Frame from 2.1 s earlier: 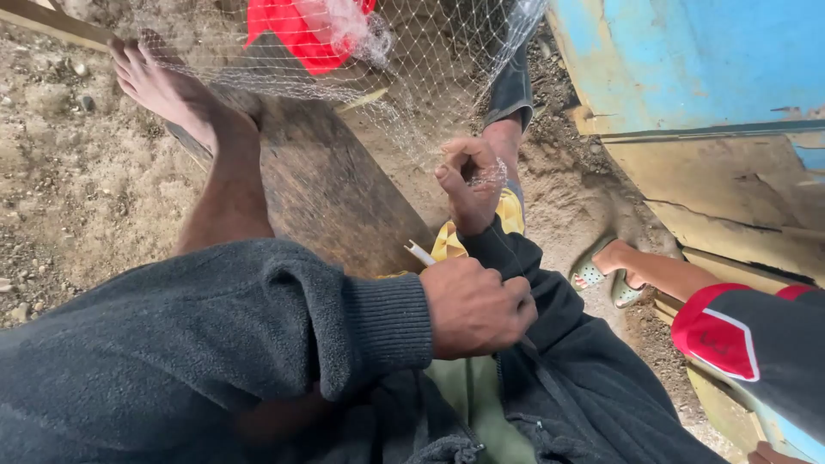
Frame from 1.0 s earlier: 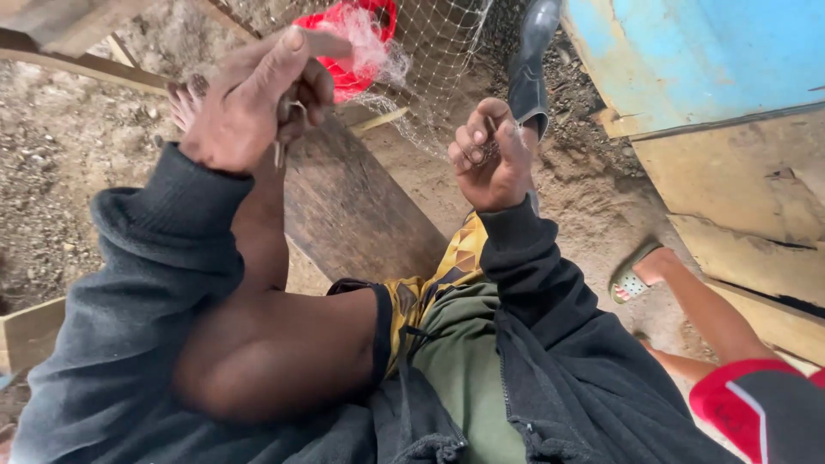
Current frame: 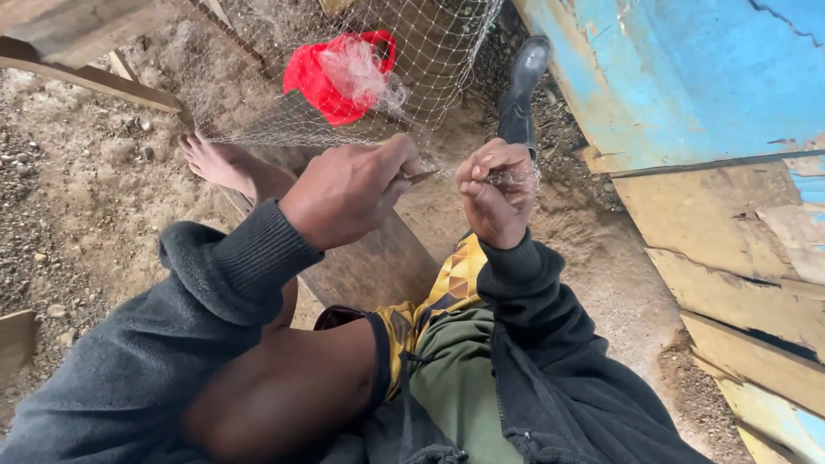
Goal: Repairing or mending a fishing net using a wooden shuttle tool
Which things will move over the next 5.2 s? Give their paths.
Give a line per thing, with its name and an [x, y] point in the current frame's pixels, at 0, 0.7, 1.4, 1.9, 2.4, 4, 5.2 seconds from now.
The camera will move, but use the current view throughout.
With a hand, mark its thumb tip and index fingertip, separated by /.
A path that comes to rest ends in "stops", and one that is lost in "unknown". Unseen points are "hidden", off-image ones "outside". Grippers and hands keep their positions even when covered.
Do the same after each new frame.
wooden netting shuttle: [412, 178] [435, 179] [378, 77] [357, 129] [432, 168] [439, 151] hidden
white mesh fishing net: [400, 77] [419, 74] [438, 107] [418, 83] [423, 82] [422, 81] [437, 166]
left hand: [403, 187]/[398, 174] [428, 190]/[458, 152] [305, 79]/[281, 25] [416, 187]/[433, 171] [416, 172]/[430, 163] [443, 149]/[418, 176] unknown
right hand: [467, 181]/[490, 165] [452, 198]/[477, 183] [459, 200]/[463, 158] [460, 169]/[460, 171] [452, 172]/[451, 172] [462, 174]/[456, 153] [458, 186]/[458, 171]

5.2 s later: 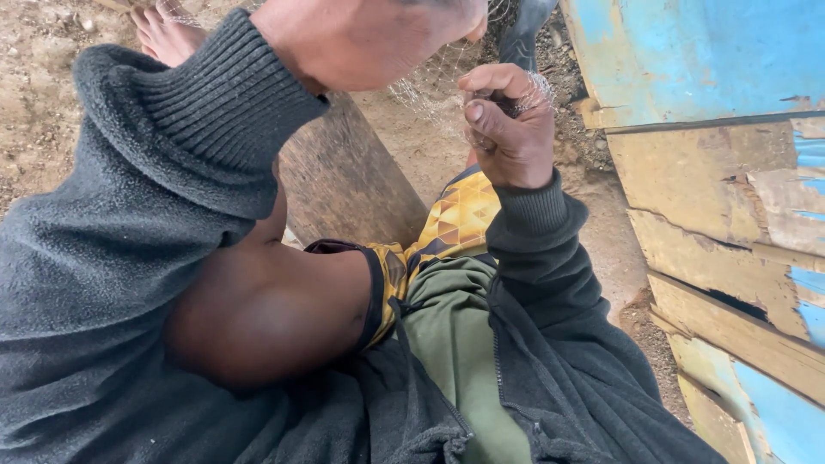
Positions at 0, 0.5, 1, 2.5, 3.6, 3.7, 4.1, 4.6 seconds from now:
wooden netting shuttle: hidden hidden hidden [334, 119] [384, 17] [355, 72] outside [331, 47]
white mesh fishing net: [445, 77] [442, 69] [442, 86] outside outside outside outside outside
right hand: [467, 104]/[468, 86] [465, 103]/[467, 86] [461, 104]/[463, 85] [459, 94]/[460, 71] [468, 65]/[443, 62] [467, 63]/[444, 59] [483, 57]/[458, 58] [486, 58]/[460, 57]

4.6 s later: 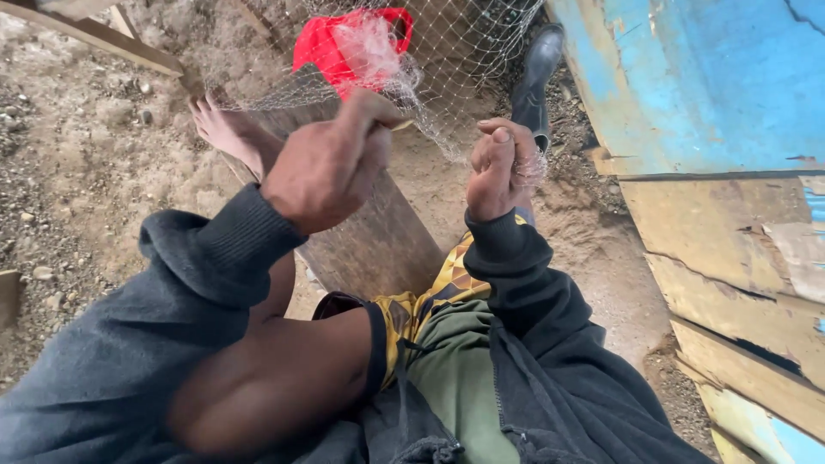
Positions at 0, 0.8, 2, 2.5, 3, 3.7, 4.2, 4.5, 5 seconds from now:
wooden netting shuttle: [367, 131] [421, 139] [445, 136] [431, 86] [436, 168] [452, 160] [466, 162] [471, 163] [450, 281]
white mesh fishing net: [445, 71] [450, 60] [469, 60] [477, 79] [459, 81] [456, 88] [461, 91] [459, 88] [444, 111]
left hand: [378, 134]/[386, 125] [448, 148]/[449, 134] [488, 164]/[492, 162] [435, 109]/[441, 116] [435, 173]/[415, 189] [481, 163]/[469, 196] [492, 166]/[453, 178] [474, 174]/[464, 181] [520, 308]/[490, 287]
right hand: [504, 134]/[480, 131] [503, 139]/[480, 142] [488, 145]/[473, 140] [471, 154]/[464, 150] [496, 153]/[482, 164] [442, 179]/[453, 146] [473, 169]/[455, 159] [470, 180]/[451, 170] [436, 213]/[441, 179]

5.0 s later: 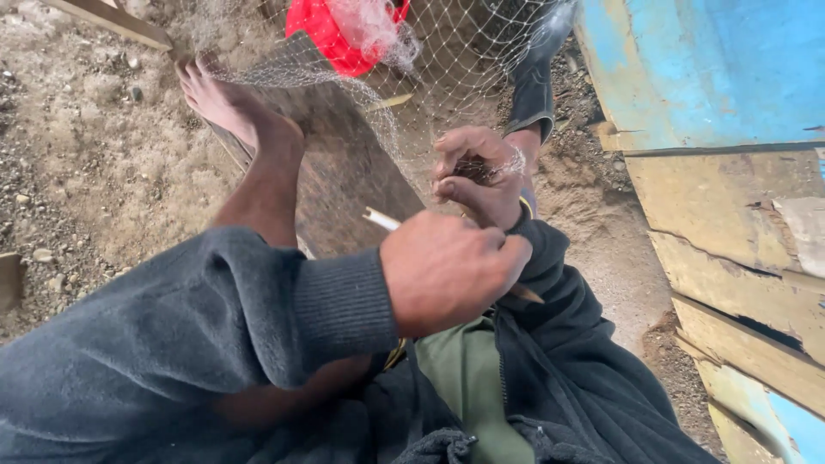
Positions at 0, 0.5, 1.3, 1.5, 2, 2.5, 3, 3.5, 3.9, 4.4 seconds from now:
wooden netting shuttle: [451, 254] [468, 267] [478, 266] [485, 268] [490, 267] [495, 268] [509, 273] [430, 201] [444, 194] hidden
white mesh fishing net: [445, 71] [431, 70] [443, 61] [437, 47] [431, 48] [436, 39] [435, 38] [465, 25] [455, 20] [452, 18]
left hand: [524, 281]/[492, 260] [516, 267]/[501, 282] [525, 285]/[544, 257] [532, 287]/[550, 257] [536, 278]/[563, 241] [556, 279]/[570, 241] [557, 287]/[556, 274] [507, 231]/[494, 189] [501, 216]/[481, 215] [491, 166]/[505, 171]
right hand: [436, 183]/[441, 146] [441, 177]/[449, 147] [428, 189]/[431, 170] [422, 192]/[425, 176] [425, 198]/[418, 177] [431, 159]/[428, 150] [438, 134]/[437, 132] [517, 89]/[495, 95] [561, 73]/[534, 83] [557, 77]/[532, 87]

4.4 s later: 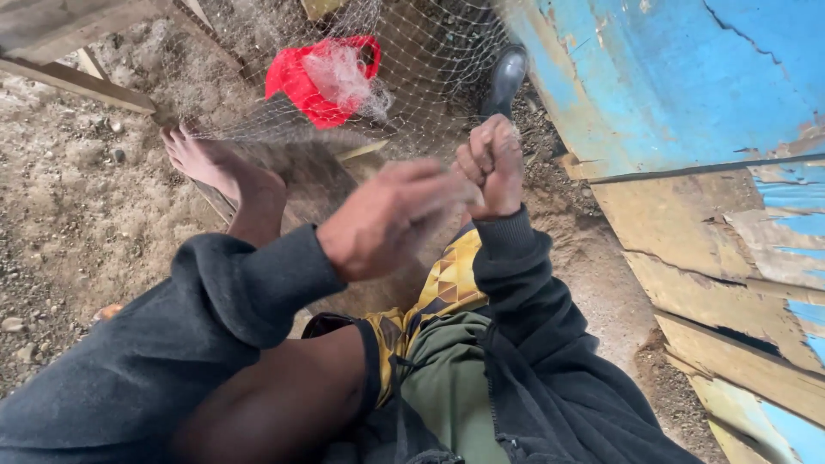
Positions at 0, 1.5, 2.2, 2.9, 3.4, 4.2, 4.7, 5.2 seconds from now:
wooden netting shuttle: hidden [516, 162] [586, 197] [592, 238] [577, 239] [637, 207] [669, 199] hidden
white mesh fishing net: [412, 84] [372, 104] [447, 99] [467, 113] [468, 117] [488, 137] [515, 132] [565, 175]
left hand: [456, 209]/[469, 212] [189, 97]/[199, 110] [244, 81]/[247, 92] [354, 174]/[358, 175] [343, 143]/[351, 148] [317, 90]/[324, 99] [345, 63]/[355, 79] [427, 138]/[425, 127]
right hand: [509, 127]/[489, 136] [521, 162]/[502, 179] [592, 187]/[570, 198] [594, 231]/[585, 237] [579, 228]/[566, 238] [657, 205]/[640, 199] [651, 205]/[638, 198] [632, 177]/[606, 195]

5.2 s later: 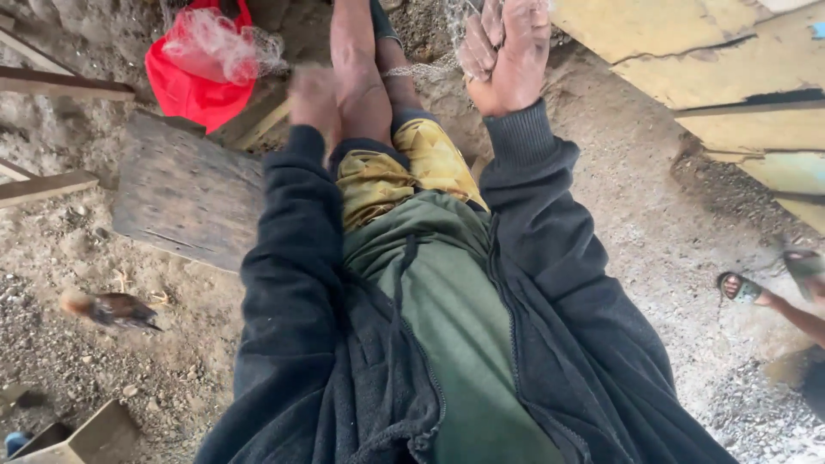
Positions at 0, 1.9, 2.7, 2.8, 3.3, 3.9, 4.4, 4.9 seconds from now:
wooden netting shuttle: hidden [520, 27] [484, 41] [488, 43] [509, 38] [524, 51] [526, 41] [550, 48]
white mesh fishing net: [445, 39] outside [354, 41] [360, 44] [389, 43] [398, 59] [399, 60] [405, 56]
left hand: [325, 66]/[320, 54] [365, 59]/[391, 40] [287, 74]/[295, 74] [290, 76]/[297, 76] [302, 80]/[315, 78] [298, 79]/[309, 80] [302, 80]/[316, 82] [286, 83]/[292, 81]
right hand: outside/[506, 36] [515, 36]/[493, 47] [474, 51]/[457, 59] [477, 49]/[461, 59] [512, 36]/[495, 45] [534, 33]/[519, 53] [534, 30]/[521, 51] [557, 34]/[544, 49]

